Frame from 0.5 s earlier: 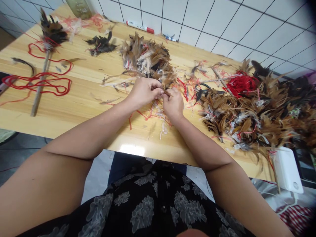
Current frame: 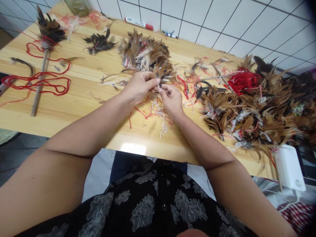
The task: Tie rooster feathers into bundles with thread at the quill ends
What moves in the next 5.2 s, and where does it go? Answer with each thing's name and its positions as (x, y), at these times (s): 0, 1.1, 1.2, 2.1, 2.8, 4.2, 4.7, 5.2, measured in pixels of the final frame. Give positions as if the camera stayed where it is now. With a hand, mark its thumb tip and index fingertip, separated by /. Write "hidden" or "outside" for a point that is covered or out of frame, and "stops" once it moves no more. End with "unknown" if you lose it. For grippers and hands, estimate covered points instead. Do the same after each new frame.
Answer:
small bunch of brown feathers: (160, 74) (165, 74) (166, 73) (172, 73) (166, 78) (165, 78) (163, 77) (170, 72)
left hand: (162, 82)/(156, 84) (159, 73)/(156, 79) (158, 71)/(156, 77) (153, 60)/(145, 69) (160, 77)/(157, 77) (169, 90)/(161, 90) (171, 89)/(159, 90) (146, 63)/(145, 60)
right hand: (153, 87)/(155, 90) (158, 81)/(161, 91) (159, 79)/(162, 90) (161, 74)/(166, 88) (155, 81)/(162, 93) (153, 91)/(162, 97) (154, 92)/(158, 96) (162, 77)/(165, 88)

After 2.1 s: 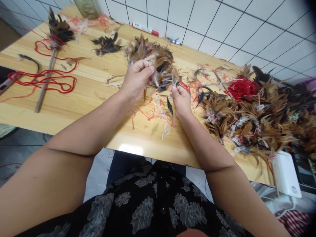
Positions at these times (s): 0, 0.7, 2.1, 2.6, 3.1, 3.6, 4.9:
small bunch of brown feathers: (175, 77) (169, 82) (169, 82) (167, 81) (174, 76) (177, 77) (176, 77)
left hand: (158, 65)/(150, 73) (164, 81)/(161, 81) (173, 94)/(165, 93) (175, 93)/(163, 93) (151, 66)/(150, 64) (148, 70)/(145, 69) unknown
right hand: (165, 78)/(169, 92) (159, 84)/(165, 96) (157, 94)/(165, 100) (158, 94)/(161, 98) (166, 81)/(168, 92) (170, 76)/(169, 90) (169, 79)/(166, 92)

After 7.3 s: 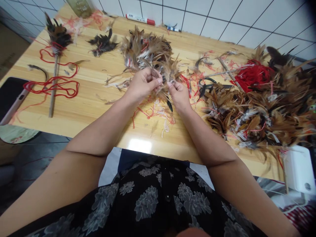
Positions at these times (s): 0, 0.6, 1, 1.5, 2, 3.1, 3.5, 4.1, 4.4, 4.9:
left hand: (168, 79)/(157, 79) (167, 82)/(158, 82) (164, 92)/(162, 91) (166, 76)/(154, 79) (168, 80)/(158, 81) (162, 74)/(151, 78) (167, 79)/(156, 82) (171, 80)/(157, 82) (166, 77)/(154, 81) (170, 81)/(158, 81)
right hand: (160, 75)/(166, 89) (155, 78)/(164, 90) (165, 72)/(167, 84) (160, 76)/(164, 87) (152, 82)/(162, 91) (161, 73)/(165, 84) (158, 75)/(169, 90) (153, 78)/(164, 90) (156, 79)/(167, 89) (151, 85)/(164, 93)

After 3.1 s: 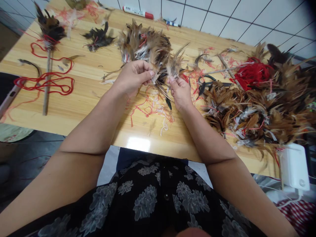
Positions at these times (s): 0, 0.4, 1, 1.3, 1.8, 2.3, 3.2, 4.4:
small bunch of brown feathers: (174, 67) (168, 68) (167, 70) (168, 69) (166, 71) (165, 73) (161, 72) (163, 72)
left hand: (161, 71)/(150, 75) (166, 76)/(155, 79) (170, 77)/(156, 79) (166, 74)/(153, 78) (169, 78)/(157, 78) (169, 84)/(158, 87) (168, 81)/(157, 85) (171, 82)/(160, 82)
right hand: (160, 70)/(164, 81) (157, 71)/(168, 87) (151, 75)/(163, 87) (155, 76)/(166, 87) (150, 82)/(163, 90) (147, 85)/(163, 93) (152, 87)/(157, 91) (157, 88)/(159, 93)

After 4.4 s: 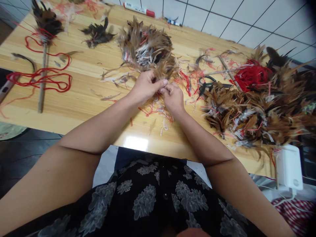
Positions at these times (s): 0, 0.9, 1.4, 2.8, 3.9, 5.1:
small bunch of brown feathers: (163, 72) (160, 72) (157, 68) (162, 70) (162, 73) (175, 67)
left hand: (171, 82)/(160, 82) (171, 83)/(160, 85) (167, 70)/(156, 80) (171, 81)/(159, 85) (165, 90)/(158, 88) (164, 81)/(164, 79)
right hand: (157, 88)/(159, 93) (147, 83)/(161, 92) (153, 80)/(161, 90) (151, 79)/(161, 91) (147, 88)/(158, 95) (159, 75)/(169, 84)

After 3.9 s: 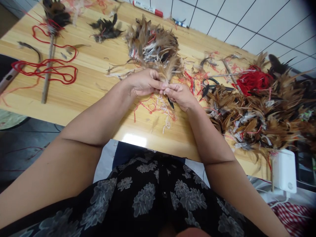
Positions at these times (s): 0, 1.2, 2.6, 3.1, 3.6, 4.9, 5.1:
small bunch of brown feathers: (168, 72) (181, 68) (181, 67) (185, 67) stops
left hand: (170, 89)/(162, 87) (169, 81)/(169, 78) (165, 70)/(161, 69) (160, 79)/(162, 77) (164, 71)/(155, 71) (164, 73)/(157, 72) (163, 79)/(158, 75)
right hand: (154, 85)/(163, 93) (164, 74)/(174, 83) (166, 71)/(174, 85) (174, 72)/(177, 81) (173, 69)/(175, 81) (172, 73)/(178, 82) (173, 74)/(178, 81)

